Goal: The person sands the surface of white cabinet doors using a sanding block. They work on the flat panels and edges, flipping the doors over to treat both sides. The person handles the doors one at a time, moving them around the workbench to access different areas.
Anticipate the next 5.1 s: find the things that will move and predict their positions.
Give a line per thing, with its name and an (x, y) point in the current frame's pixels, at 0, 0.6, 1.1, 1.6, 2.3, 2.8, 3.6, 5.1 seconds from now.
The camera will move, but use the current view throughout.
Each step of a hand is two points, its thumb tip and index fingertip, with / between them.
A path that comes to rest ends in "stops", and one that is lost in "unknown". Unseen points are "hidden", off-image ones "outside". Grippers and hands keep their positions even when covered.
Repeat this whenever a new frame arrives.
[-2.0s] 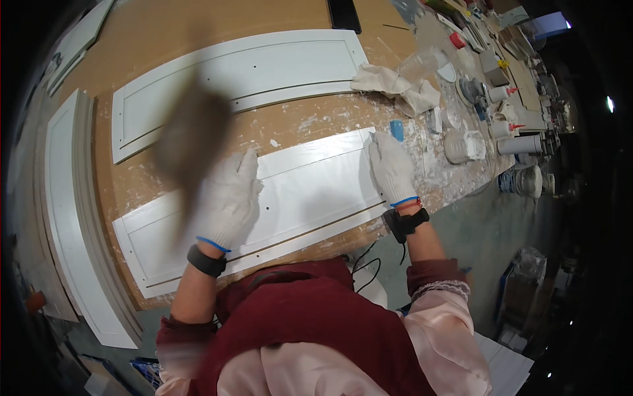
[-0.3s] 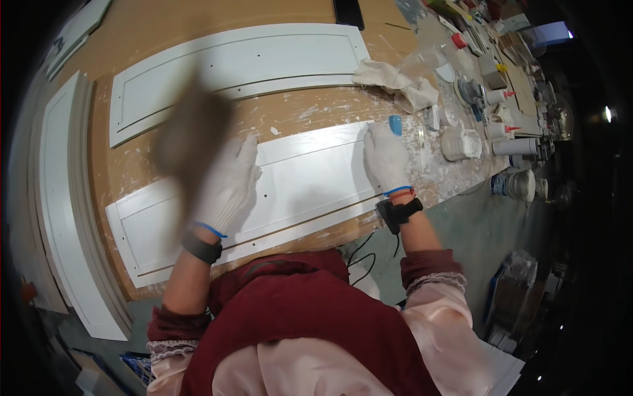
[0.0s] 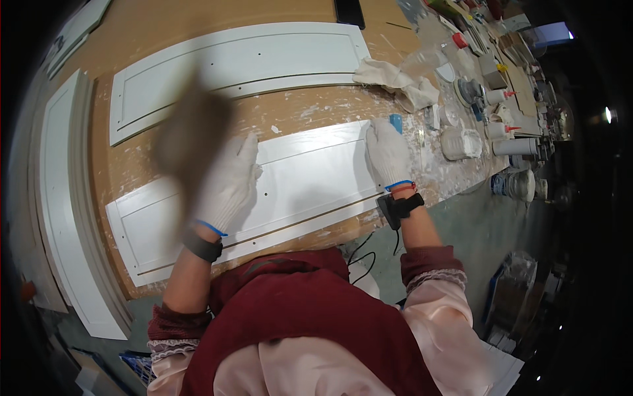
white cabinet door: (247, 199) (247, 199) (249, 199) (247, 198) (247, 198) (245, 198) (241, 197) (262, 172)
small folded sandpaper piece: hidden hidden hidden hidden hidden (383, 148) (368, 152) (389, 157)
left hand: (257, 172)/(254, 139) (257, 171)/(254, 139) (258, 172)/(256, 142) (257, 171)/(254, 139) (256, 171)/(249, 134) (208, 271)/(204, 233) (213, 261)/(207, 235) (175, 255)/(152, 233)
right hand: (372, 128)/(374, 127) (369, 128)/(373, 128) (370, 126)/(373, 126) (342, 144)/(344, 141) (283, 158)/(282, 157) (388, 155)/(386, 149) (379, 160)/(373, 153) (389, 162)/(391, 165)

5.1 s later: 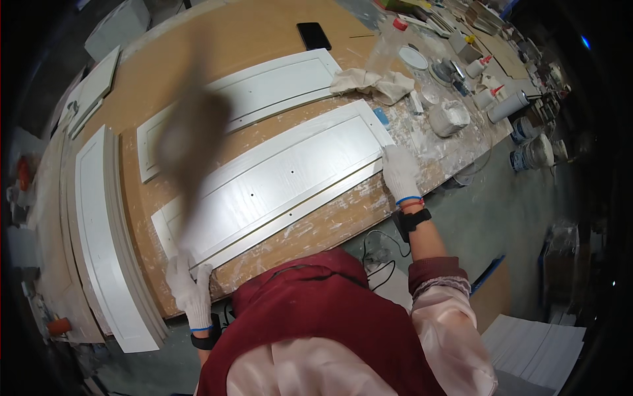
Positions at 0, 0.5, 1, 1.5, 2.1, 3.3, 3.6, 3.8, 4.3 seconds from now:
white cabinet door: (272, 183) (263, 187) (261, 187) (261, 188) (266, 186) (267, 186) (266, 186) (261, 187) (256, 194)
small folded sandpaper piece: (384, 148) (330, 164) (348, 171) (360, 167) (370, 169) (370, 160) (367, 158) (350, 166) (284, 208)
right hand: (384, 153)/(388, 156) (333, 169)/(333, 163) (351, 175)/(350, 170) (359, 174)/(362, 169) (371, 177)/(374, 172) (369, 166)/(372, 162) (366, 163)/(370, 160) (352, 172)/(355, 166) (291, 218)/(290, 215)

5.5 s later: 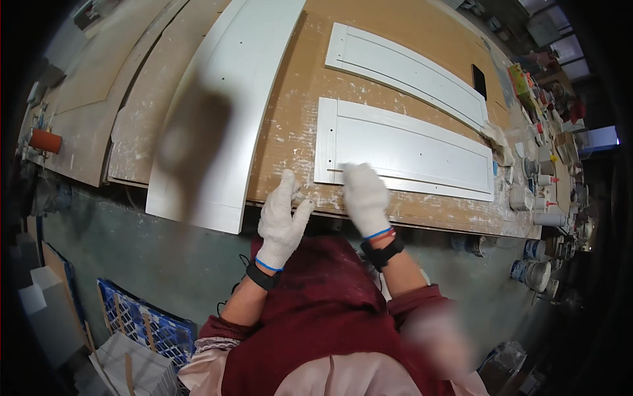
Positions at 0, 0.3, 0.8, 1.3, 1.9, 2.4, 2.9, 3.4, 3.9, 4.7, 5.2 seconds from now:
white cabinet door: (405, 150) (405, 150) (405, 150) (405, 150) (397, 162) (398, 163) (398, 163) (403, 159) (400, 153) (396, 142) (392, 140)
small folded sandpaper piece: (345, 167) (354, 170) (323, 174) (316, 201) (318, 213) (327, 204) (343, 213) (369, 156) (326, 145) (339, 97) (321, 117)
left hand: (304, 203)/(286, 170) (305, 200)/(297, 169) (302, 184)/(300, 157) (297, 183)/(292, 159) (315, 183)/(309, 158) (315, 179)/(307, 167) (317, 183)/(314, 161) (342, 213)/(351, 182) (346, 201)/(352, 182) (351, 193)/(356, 167) (350, 185)/(355, 167)
right hand: (347, 178)/(347, 170) (356, 177)/(358, 177) (331, 186)/(332, 180) (323, 210)/(323, 206) (325, 224)/(325, 218) (331, 214)/(333, 211) (346, 224)/(346, 214) (378, 163)/(374, 158) (335, 145)/(335, 143) (344, 102)/(340, 97) (334, 114)/(332, 114)

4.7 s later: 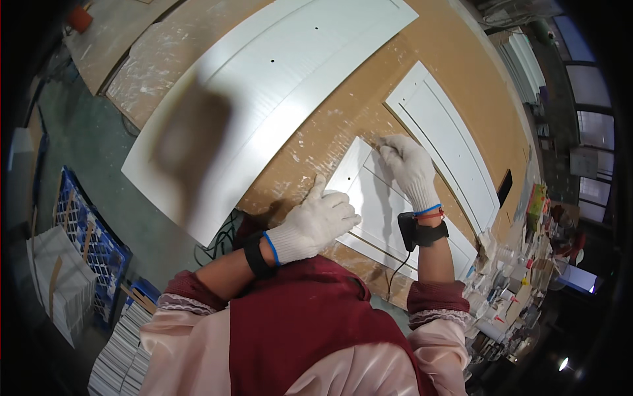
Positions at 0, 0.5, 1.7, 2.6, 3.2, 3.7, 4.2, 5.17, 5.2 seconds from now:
white cabinet door: (404, 216) (402, 213) (401, 221) (401, 221) (401, 221) (398, 226) (400, 224) (406, 230) (405, 230)
small folded sandpaper piece: (379, 142) (350, 152) (336, 177) (323, 220) (323, 228) (311, 229) (308, 234) (450, 230) (454, 233)
left hand: (335, 240)/(354, 218) (339, 235)/(354, 221) (312, 236)/(318, 222) (300, 230)/(296, 214) (295, 214)/(302, 194) (313, 201)/(316, 191) (314, 199)/(317, 191) (334, 212)/(342, 172) (335, 212)/(343, 172)
right hand: (381, 150)/(380, 141) (364, 157)/(362, 154) (349, 189)/(348, 187) (331, 234)/(328, 229) (340, 243)/(336, 235) (324, 242)/(320, 231) (323, 246)/(319, 240) (444, 229)/(445, 230) (451, 233)/(451, 234)

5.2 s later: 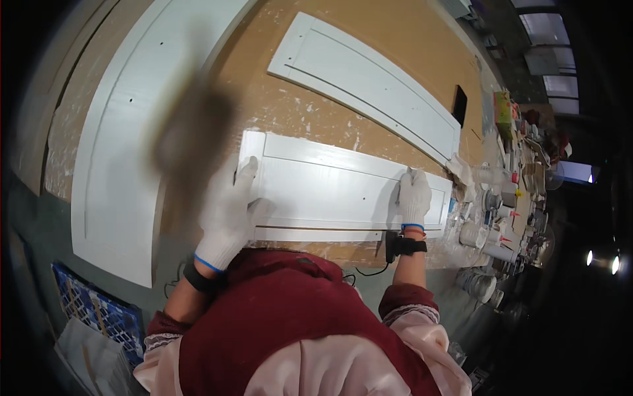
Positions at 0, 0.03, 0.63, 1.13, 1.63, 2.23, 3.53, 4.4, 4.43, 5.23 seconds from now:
white cabinet door: (351, 192) (351, 192) (366, 195) (378, 198) (380, 200) (357, 194) (332, 195) (338, 210) (338, 209) (353, 195)
small folded sandpaper piece: (409, 171) (416, 173) (390, 157) (257, 133) (434, 184) (408, 165) (444, 192) (438, 191) (438, 189) (421, 197)
left hand: (264, 204)/(253, 162) (265, 204)/(254, 162) (250, 205)/(244, 162) (254, 202)/(245, 162) (253, 202)/(244, 166) (212, 184)/(205, 146) (178, 184)/(167, 158) (181, 189)/(172, 160) (181, 189)/(173, 160) (208, 179)/(197, 153)
right hand: (402, 173)/(404, 173) (412, 174)/(414, 175) (387, 167)/(388, 164) (265, 156)/(267, 151) (432, 187)/(432, 189) (404, 176)/(402, 174) (442, 202)/(444, 194) (438, 199)/(439, 192) (438, 197)/(439, 190) (423, 205)/(423, 200)

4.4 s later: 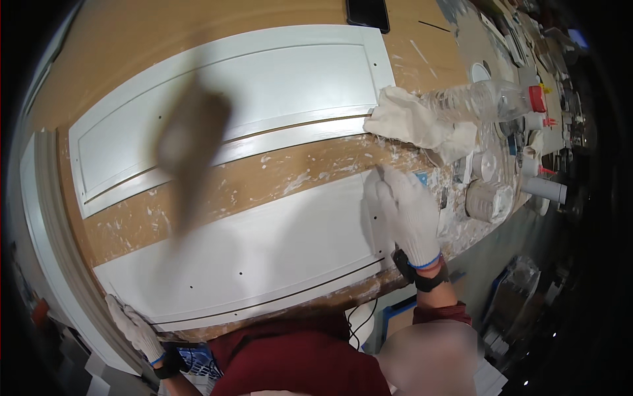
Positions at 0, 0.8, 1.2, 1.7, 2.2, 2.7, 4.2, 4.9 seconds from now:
white cabinet door: (237, 267) (231, 245) (226, 248) (188, 271) (186, 275) (207, 268) (160, 291) (191, 278)
small folded sandpaper piece: (380, 171) (341, 207) (276, 216) (237, 221) (216, 283) (250, 287) (148, 310) (173, 283)
left hand: (124, 310)/(107, 297) (129, 299)/(112, 287) (132, 297)/(113, 288) (149, 316)/(125, 303) (150, 317)/(126, 301) (164, 327)/(131, 307) (165, 325)/(128, 302) (159, 325)/(126, 305)
right hand: (383, 187)/(385, 171) (347, 221)/(351, 208) (279, 231)/(282, 220) (252, 227)/(239, 217) (234, 289)/(224, 288) (264, 295)/(250, 288) (155, 311)/(150, 307) (145, 286)/(145, 282)

